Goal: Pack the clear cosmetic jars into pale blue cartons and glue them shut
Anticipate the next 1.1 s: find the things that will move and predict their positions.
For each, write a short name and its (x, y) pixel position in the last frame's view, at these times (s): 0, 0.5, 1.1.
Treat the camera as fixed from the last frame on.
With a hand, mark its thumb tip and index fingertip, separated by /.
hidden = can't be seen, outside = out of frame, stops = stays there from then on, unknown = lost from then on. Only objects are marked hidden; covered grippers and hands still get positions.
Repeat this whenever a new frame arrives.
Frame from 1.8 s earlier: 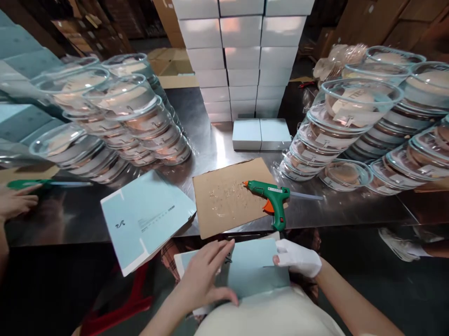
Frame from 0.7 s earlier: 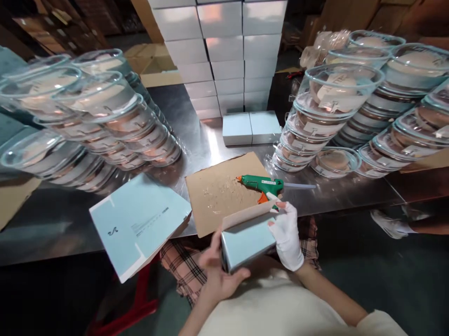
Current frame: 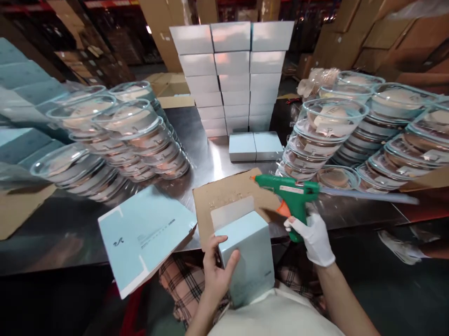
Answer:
green hot glue gun: (291, 194) (272, 251) (282, 202)
pale blue carton: (244, 254) (256, 248) (243, 254)
left hand: (234, 248)/(226, 240) (250, 245)/(242, 235) (229, 249)/(220, 240)
right hand: (287, 212)/(289, 212) (270, 249)/(268, 250) (275, 207)/(269, 212)

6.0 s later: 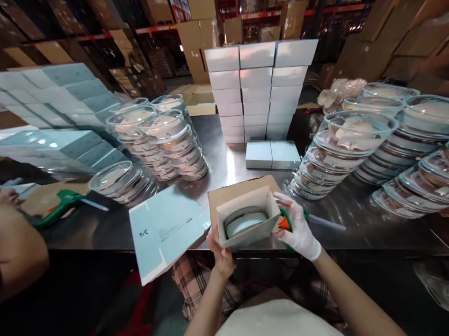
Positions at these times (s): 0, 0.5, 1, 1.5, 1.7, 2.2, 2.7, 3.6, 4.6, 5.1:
green hot glue gun: (286, 217) (286, 217) (295, 214) (312, 252) (281, 260) (310, 232) (285, 212) (290, 208) stops
pale blue carton: (247, 220) (245, 222) (247, 225) (264, 255) (265, 256) (257, 259) (259, 260) (260, 262) (234, 153) (232, 154)
left hand: (223, 250)/(222, 225) (232, 243)/(230, 229) (234, 238)/(224, 226) (256, 245)/(250, 236) (257, 248)/(251, 238) (247, 251)/(240, 241) (243, 251)/(238, 241) (236, 248)/(230, 224) (248, 164)/(248, 155) (248, 168)/(246, 155)
right hand: (279, 233)/(279, 201) (277, 210)/(277, 199) (294, 223)/(299, 230) (297, 257)/(295, 254) (281, 264)/(281, 266) (298, 242)/(300, 241) (288, 215)/(289, 214) (272, 237)/(262, 222) (274, 169)/(274, 158) (270, 169)/(274, 157)

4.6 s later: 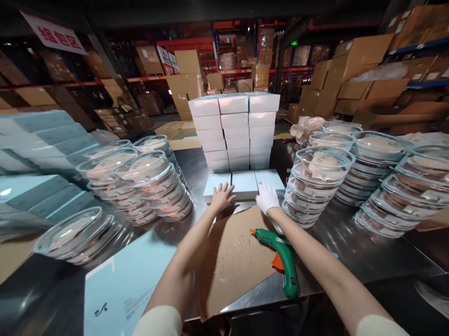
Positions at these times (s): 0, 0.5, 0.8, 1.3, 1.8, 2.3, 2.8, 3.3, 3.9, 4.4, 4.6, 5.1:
green hot glue gun: (279, 250) (279, 250) (279, 250) (279, 250) (279, 250) (279, 250) (279, 250) (279, 250) (283, 249) (299, 323) (278, 322) (278, 291)
pale blue carton: (126, 289) (126, 289) (126, 289) (215, 311) outside outside (249, 317) (258, 330) outside (260, 326) (263, 320) (252, 331)
left hand: (234, 195)/(233, 185) (233, 200)/(230, 187) (152, 244)/(130, 250) (179, 328)/(165, 315) outside outside outside/(222, 335) outside (224, 324)/(218, 311) (254, 306)/(245, 293) (256, 311)/(248, 297) (239, 320)/(231, 306)
right hand: (259, 199)/(258, 188) (255, 200)/(258, 186) (293, 265)/(283, 253) (271, 284)/(261, 267) outside/(253, 330) outside (285, 320)/(272, 269) (282, 295)/(286, 271) (280, 256)/(290, 262) (287, 327)/(288, 319) (277, 320)/(280, 327) unknown

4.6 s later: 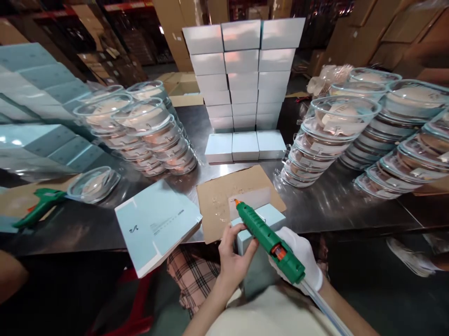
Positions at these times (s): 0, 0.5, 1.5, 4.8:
green hot glue gun: (270, 242) (273, 224) (277, 194) (277, 194)
pale blue carton: (258, 241) (250, 246) (255, 258) (237, 227)
left hand: (253, 237)/(247, 228) (239, 241)/(233, 233) (232, 238)/(231, 236) (224, 250)/(218, 231)

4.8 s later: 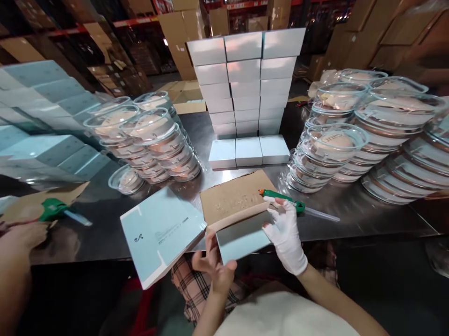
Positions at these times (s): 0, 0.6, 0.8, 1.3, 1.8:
green hot glue gun: (283, 200) (287, 207) (306, 207) (272, 247) (312, 222)
pale blue carton: (243, 235) (242, 236) (254, 252) (258, 247) (252, 254)
left hand: (230, 261)/(224, 241) (233, 256)/(221, 243) (241, 245)/(234, 237) (253, 244)/(246, 235) (242, 246)/(234, 236)
right hand: (268, 219)/(274, 200) (287, 220)/(290, 218) (291, 229)/(291, 229) (274, 256)/(276, 255) (295, 229)/(294, 229)

